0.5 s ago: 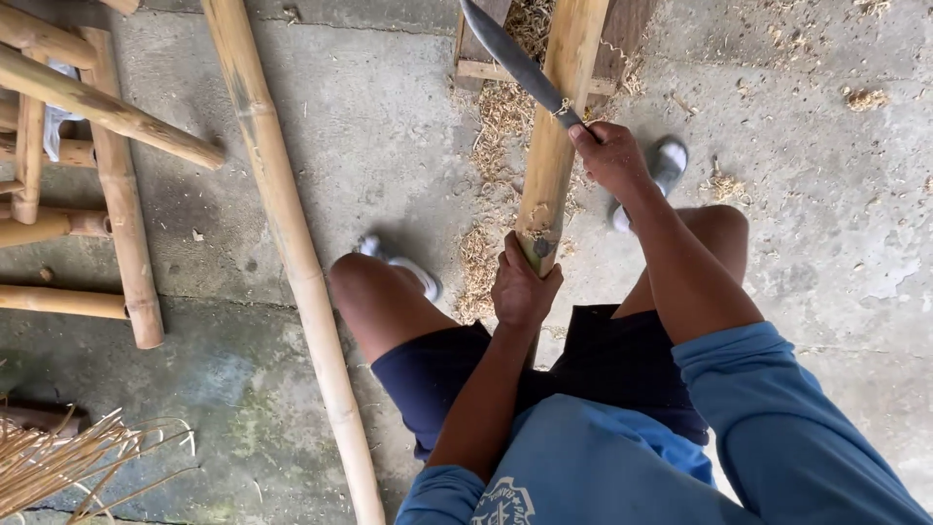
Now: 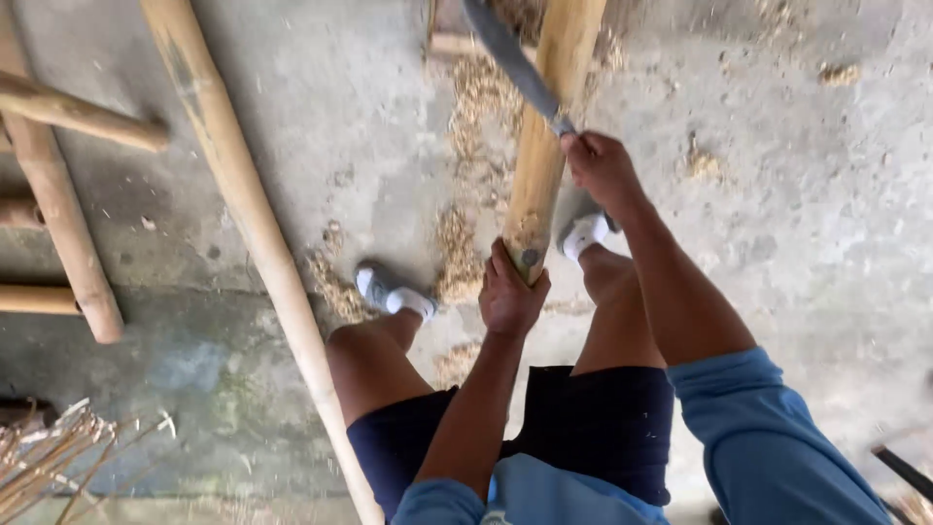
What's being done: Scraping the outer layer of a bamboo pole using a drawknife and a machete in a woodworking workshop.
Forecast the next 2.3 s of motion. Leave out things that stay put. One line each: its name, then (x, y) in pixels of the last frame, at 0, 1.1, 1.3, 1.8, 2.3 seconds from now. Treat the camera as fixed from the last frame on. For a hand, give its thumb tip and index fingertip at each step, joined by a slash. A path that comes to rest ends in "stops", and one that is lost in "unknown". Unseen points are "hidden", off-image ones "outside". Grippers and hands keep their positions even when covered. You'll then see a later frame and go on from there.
machete with dark blade: (531, 85) (530, 278) (510, 315) (511, 334) (527, 258)
partly scraped bamboo pole with green patches: (536, 190) (521, 284) stops
left hand: (547, 281)/(496, 242) (496, 287)/(477, 252) (462, 328)/(452, 300) (465, 334)/(448, 328) (479, 258)/(462, 262)
right hand: (566, 143)/(571, 167) (554, 283)/(558, 284) (538, 328)/(541, 324) (576, 338)/(587, 340) (603, 272)/(613, 268)

